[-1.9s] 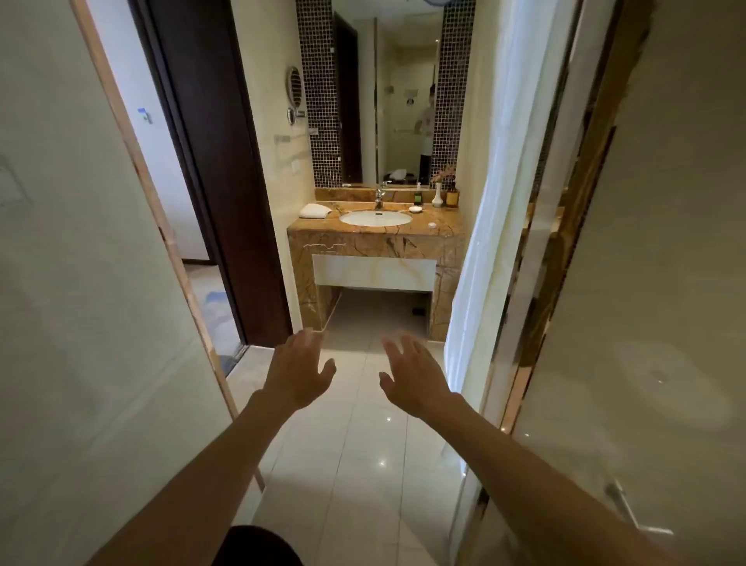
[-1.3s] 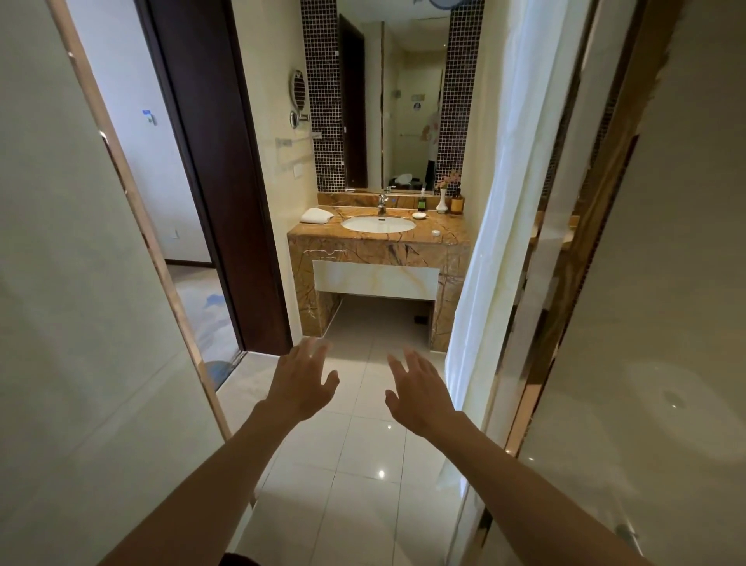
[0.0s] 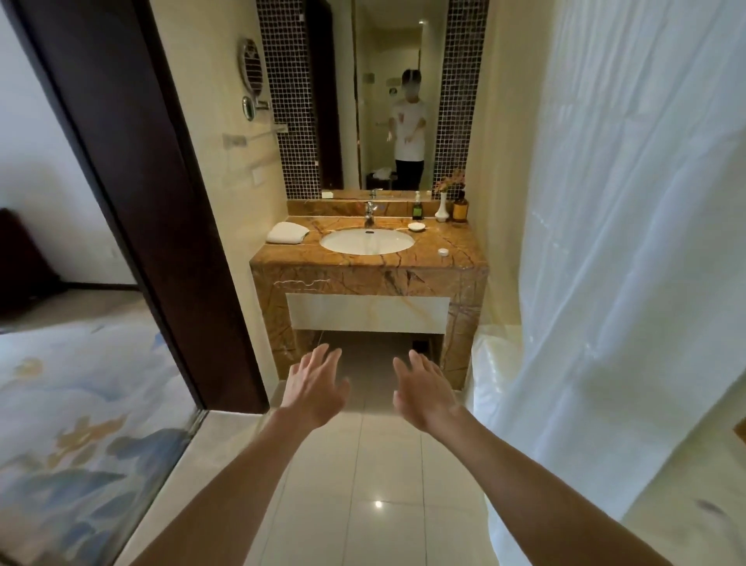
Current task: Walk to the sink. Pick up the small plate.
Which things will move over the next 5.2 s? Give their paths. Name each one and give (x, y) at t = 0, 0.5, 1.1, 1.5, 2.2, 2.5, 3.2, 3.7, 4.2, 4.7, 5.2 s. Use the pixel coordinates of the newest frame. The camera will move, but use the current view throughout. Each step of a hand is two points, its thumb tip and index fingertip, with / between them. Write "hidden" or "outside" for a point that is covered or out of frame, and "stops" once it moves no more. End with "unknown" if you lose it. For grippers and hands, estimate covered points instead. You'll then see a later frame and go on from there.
small white plate: (416, 226) (416, 226) (416, 226) (416, 226) (416, 226) (416, 226) (416, 226) (416, 226) (417, 227) (400, 225) (387, 229)
left hand: (347, 374)/(338, 344) (336, 293)/(330, 275) (340, 249)/(338, 235) (365, 232)/(364, 222) (386, 213)/(385, 207) (389, 207)/(389, 202) (402, 212)/(402, 210) (410, 228)/(410, 231) (410, 230)/(413, 230) (399, 229)/(401, 229) (381, 231)/(384, 226)
right hand: (399, 386)/(398, 357) (374, 308)/(375, 286) (369, 262)/(371, 246) (386, 243)/(391, 230) (405, 219)/(407, 213) (405, 213)/(407, 207) (421, 217)/(423, 213) (425, 220)/(424, 223) (426, 223)/(424, 223) (404, 219)/(404, 220) (396, 227)/(394, 231)

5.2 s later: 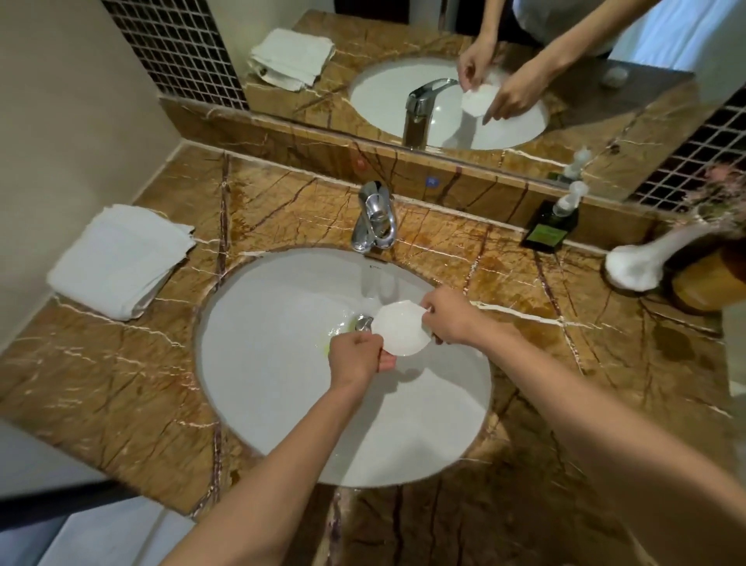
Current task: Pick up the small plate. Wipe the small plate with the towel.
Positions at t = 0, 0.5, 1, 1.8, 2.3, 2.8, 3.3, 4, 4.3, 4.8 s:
small white plate: (401, 328) (292, 317) (199, 280) (193, 254) (191, 255) (161, 251) (165, 242) (155, 243) stops
left hand: (372, 348)/(381, 352) (266, 325)/(268, 309) (170, 285)/(178, 271) (155, 265)/(143, 246) (101, 236)/(107, 235) (129, 249)/(141, 230) (153, 250)/(152, 231) (154, 272)/(145, 254) stops
right hand: (436, 317)/(428, 320) (321, 326)/(316, 325) (216, 281)/(215, 287) (206, 249)/(202, 250) (204, 250)/(203, 254) (162, 243)/(164, 252) (172, 251)/(169, 245) (160, 235)/(154, 242) (160, 238)/(155, 242) (157, 234)/(158, 228)

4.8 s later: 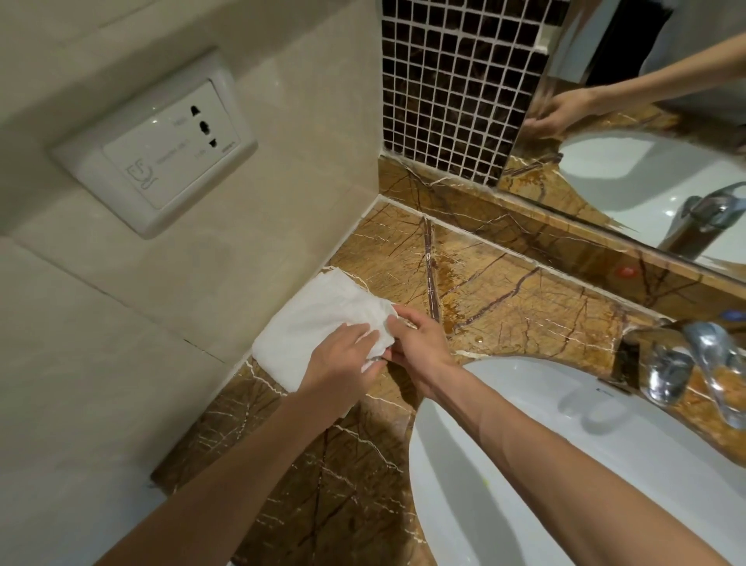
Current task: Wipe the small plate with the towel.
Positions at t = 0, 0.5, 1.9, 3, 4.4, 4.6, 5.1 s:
small white plate: (375, 329) (380, 321) (318, 336) (325, 336) (298, 334) (301, 329) (293, 345)
white hand towel: (321, 326) (319, 327) (338, 338) (331, 334) (344, 330) stops
left hand: (374, 365)/(370, 340) (390, 340)/(384, 315) (305, 343)/(292, 338) (347, 363)/(328, 339) (294, 342)/(305, 331) (299, 337)/(311, 326) (296, 340)/(311, 332)
right hand: (389, 321)/(384, 311) (386, 323)/(390, 305) (357, 344)/(374, 337) (353, 328)/(338, 326) (340, 347)/(318, 328) (328, 356)/(310, 326) (327, 367)/(300, 334)

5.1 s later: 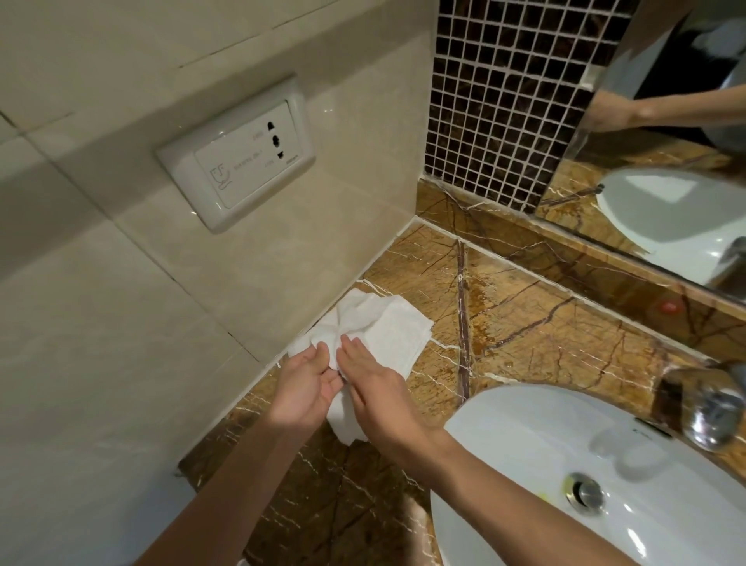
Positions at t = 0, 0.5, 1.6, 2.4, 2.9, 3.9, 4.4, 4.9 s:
small white plate: (325, 349) (331, 361) (328, 359) (323, 356) (330, 354) (322, 353) (325, 348) (364, 347)
white hand towel: (373, 343) (373, 344) (372, 349) (371, 352) (372, 351) (372, 348) (373, 359) (360, 337)
left hand: (329, 344)/(342, 339) (326, 354)/(341, 354) (316, 356)/(331, 347) (308, 360)/(323, 349) (320, 356)/(337, 345) (300, 343)/(336, 349) (326, 349)/(330, 339) (354, 360)/(363, 351)
right hand: (356, 374)/(333, 339) (350, 369)/(326, 342) (374, 369)/(352, 339) (378, 371)/(359, 347) (372, 370)/(356, 340) (359, 392)/(324, 359) (421, 352)/(411, 323) (379, 325)/(378, 316)

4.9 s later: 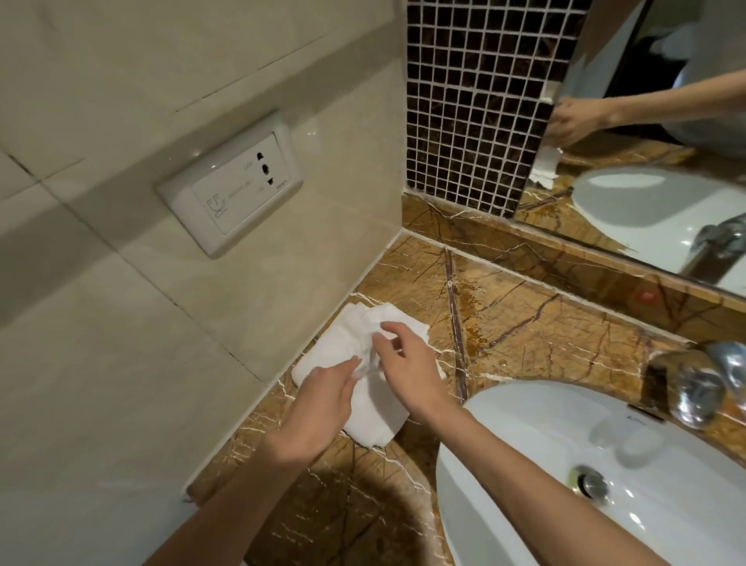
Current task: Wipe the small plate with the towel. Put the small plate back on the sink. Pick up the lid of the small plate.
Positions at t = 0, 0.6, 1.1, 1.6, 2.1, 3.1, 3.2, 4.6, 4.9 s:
small white plate: (362, 356) (459, 386) (715, 528) outside outside outside outside stops
left hand: (353, 370)/(361, 360) (443, 354)/(450, 332) (713, 489)/(714, 504) outside outside outside outside outside outside
right hand: (375, 333)/(374, 326) (490, 385)/(473, 355) outside/(732, 482) outside outside outside outside outside outside

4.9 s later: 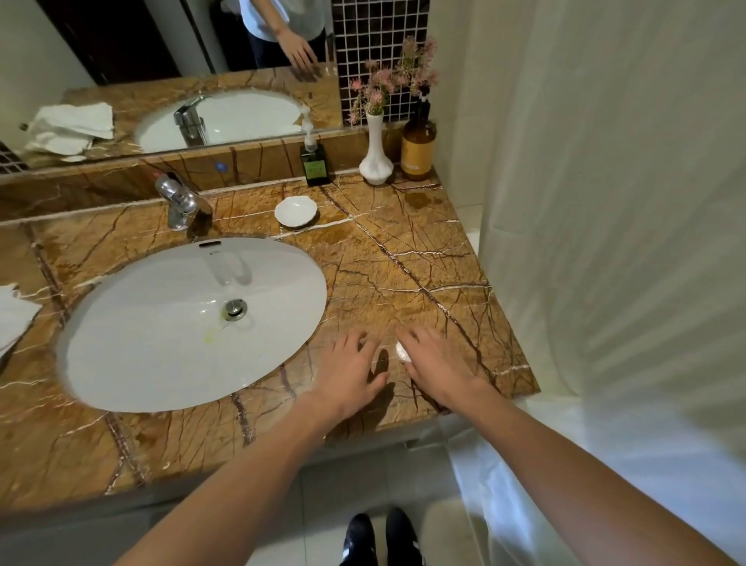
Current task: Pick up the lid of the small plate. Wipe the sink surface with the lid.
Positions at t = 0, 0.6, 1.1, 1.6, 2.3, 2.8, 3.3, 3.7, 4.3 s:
small round white lid: (403, 351) (460, 347) (447, 338) (344, 274) (324, 216) (332, 210) (292, 192) (287, 202) (289, 202)
left hand: (388, 369)/(380, 333) (417, 364)/(416, 339) (406, 343)/(404, 316) (303, 284)/(297, 270) (296, 211)/(289, 203) (305, 214)/(299, 204) (283, 207)/(275, 194) (273, 216)/(263, 204) (284, 211)/(282, 210)
right hand: (409, 364)/(396, 323) (454, 359)/(451, 318) (439, 345)/(429, 321) (344, 286)/(339, 267) (325, 234)/(322, 217) (333, 225)/(328, 210) (296, 204)/(291, 185) (293, 215)/(287, 198) (295, 215)/(289, 203)

